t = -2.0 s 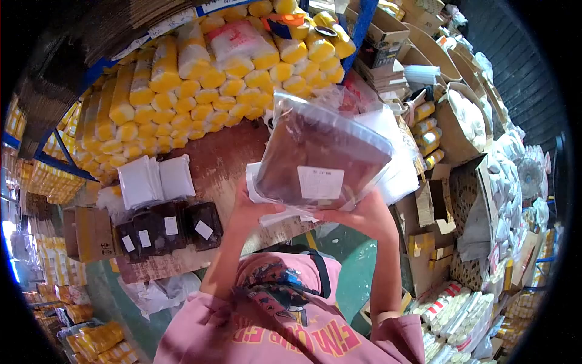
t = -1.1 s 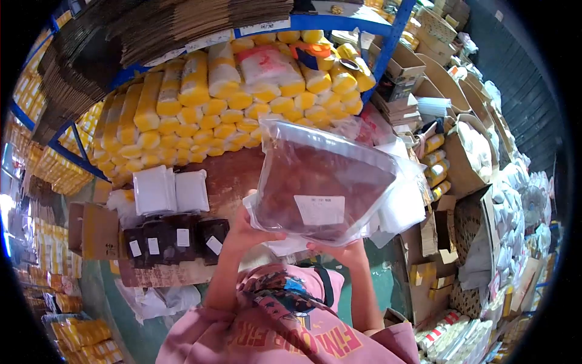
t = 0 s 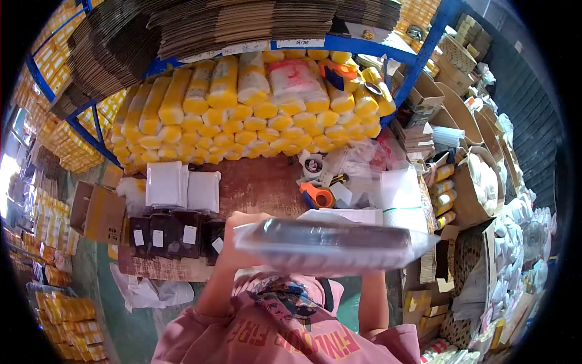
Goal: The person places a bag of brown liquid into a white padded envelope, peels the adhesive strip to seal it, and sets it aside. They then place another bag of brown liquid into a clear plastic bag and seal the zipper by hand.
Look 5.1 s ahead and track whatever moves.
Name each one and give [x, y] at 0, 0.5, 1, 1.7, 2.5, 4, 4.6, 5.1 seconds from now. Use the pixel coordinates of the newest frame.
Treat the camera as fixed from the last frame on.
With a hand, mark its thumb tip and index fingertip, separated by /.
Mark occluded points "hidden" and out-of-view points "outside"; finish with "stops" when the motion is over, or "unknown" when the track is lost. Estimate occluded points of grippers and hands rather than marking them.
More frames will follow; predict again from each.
labelled bag of brown liquid in clear wrap: [329, 246] [331, 201] [309, 215] [290, 213] [303, 210] hidden hidden hidden
white padded envelope: [305, 270] [296, 259] [309, 268] [318, 260] [296, 269] [280, 249] [262, 250] [262, 248]
left hand: [291, 246]/[288, 229] [300, 251]/[285, 210] [294, 254]/[280, 208] [300, 252]/[297, 212] [290, 258]/[286, 216] [269, 233]/[267, 221] [260, 239]/[260, 236] [269, 242]/[270, 237]
right hand: [330, 250]/[329, 234] [324, 258]/[325, 227] [319, 266]/[321, 232] [307, 255]/[321, 223] [303, 258]/[313, 221] [300, 245]/[301, 227] [280, 256]/[283, 250] [272, 258]/[279, 246]

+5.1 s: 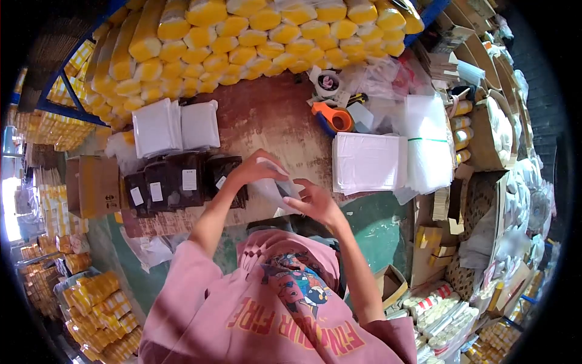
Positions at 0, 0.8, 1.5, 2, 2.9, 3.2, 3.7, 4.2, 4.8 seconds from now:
white padded envelope: [275, 187] [287, 194] [279, 194] stops
left hand: [284, 179]/[284, 173] [288, 217]/[294, 219] [271, 224]/[269, 225] [265, 232]/[262, 236] [267, 235]/[262, 236] [266, 234]/[262, 234] [290, 214]/[289, 210] [292, 224]/[293, 222] [259, 223]/[260, 223]
right hand: [289, 202]/[296, 184] [301, 227]/[299, 223] [299, 214]/[306, 218] [307, 215]/[307, 220] [346, 244]/[347, 252] [349, 239]/[339, 242] [358, 249]/[356, 260] [348, 260]/[350, 264] [366, 211]/[381, 214]

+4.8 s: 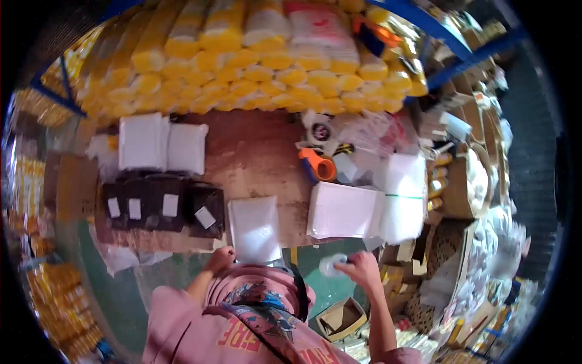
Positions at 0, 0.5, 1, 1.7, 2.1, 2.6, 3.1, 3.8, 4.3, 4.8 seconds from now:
small white bottle with dark cap: [332, 265] [285, 147] stops
adhesive backing strip: hidden hidden hidden [279, 261] [277, 260] [184, 299] [115, 316] hidden hidden hidden
left hand: [233, 255]/[234, 255] [229, 267]/[229, 264] [252, 256]/[253, 255] [284, 265]/[277, 264] [277, 261]/[274, 264] [129, 358]/[126, 358] [110, 322]/[111, 322] [56, 190]/[56, 187] [226, 247]/[219, 249] [245, 255]/[241, 255]
right hand: [338, 266]/[351, 268] [285, 150]/[296, 147] [288, 267]/[292, 266] [283, 258]/[282, 261] [282, 258]/[281, 261] [294, 259]/[289, 261] [274, 280]/[272, 280] [271, 298]/[269, 297] [281, 251]/[291, 249] [274, 249]/[280, 243]

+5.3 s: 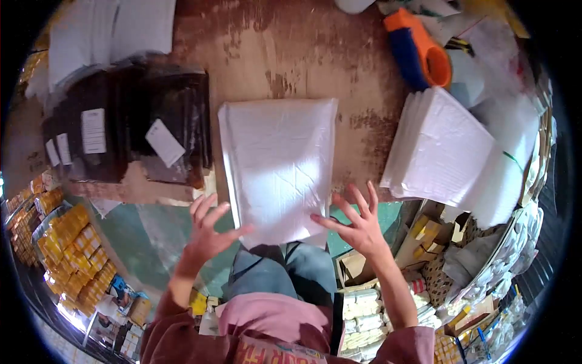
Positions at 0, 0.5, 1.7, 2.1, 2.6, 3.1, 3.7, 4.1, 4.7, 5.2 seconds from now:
white padded envelope: [279, 170] [279, 162] [276, 153] [278, 151] [280, 150] [279, 151] [283, 155] [281, 148] [261, 149] [276, 160]
left hand: [240, 226]/[248, 219] [247, 221]/[253, 220] [239, 212]/[234, 204] [227, 208]/[223, 212] [226, 206]/[218, 200] [225, 204]/[222, 203] [231, 200]/[225, 197] [228, 200]/[225, 197] [240, 213]/[225, 194] [254, 209]/[235, 184]
right hand: [335, 218]/[315, 214] [313, 220]/[306, 216] [326, 212]/[331, 209] [332, 211]/[339, 205] [330, 206]/[339, 204] [349, 192]/[353, 194] [324, 210]/[333, 209] [266, 205]/[272, 183] [266, 203]/[308, 154] [314, 215]/[327, 187]

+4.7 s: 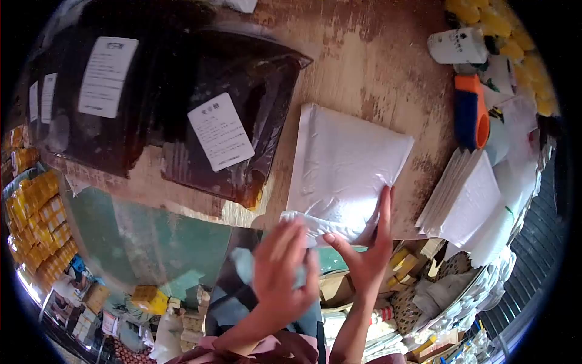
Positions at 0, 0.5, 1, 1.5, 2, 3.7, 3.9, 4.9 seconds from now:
white padded envelope: [344, 175] [355, 190] [357, 201] [357, 201] [357, 201] [396, 226] hidden outside
left hand: [307, 247]/[298, 223] [319, 242]/[306, 211] [205, 277]/[205, 266] [227, 284]/[227, 275] [245, 272]/[245, 265] [409, 260]/[399, 227] unknown
right hand: [329, 235]/[387, 190] [376, 252]/[393, 225] [365, 301]/[365, 284] [397, 291]/[391, 272] [404, 287]/[395, 272] [461, 243]/[433, 212] unknown

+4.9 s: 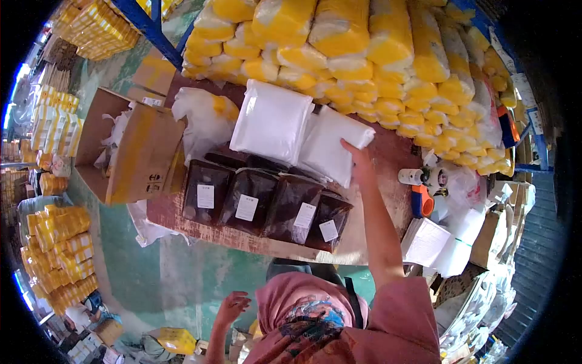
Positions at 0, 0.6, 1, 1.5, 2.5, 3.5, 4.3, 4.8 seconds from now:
clear plastic zipper bag: hidden hidden hidden hidden [493, 236] [416, 296] [418, 293] [405, 300]
left hand: [245, 300]/[246, 295] [313, 260]/[316, 249] [333, 253]/[350, 238] [335, 254]/[350, 238] [402, 266]/[405, 253] [409, 309]/[429, 301] [423, 297]/[417, 295] [420, 294]/[412, 295]
right hand: [344, 140]/[344, 136] [359, 262]/[355, 260] [342, 331]/[338, 330] [433, 264]/[432, 262] [492, 240]/[494, 238] [427, 282]/[428, 284] [415, 306]/[417, 294] [417, 300]/[412, 297]

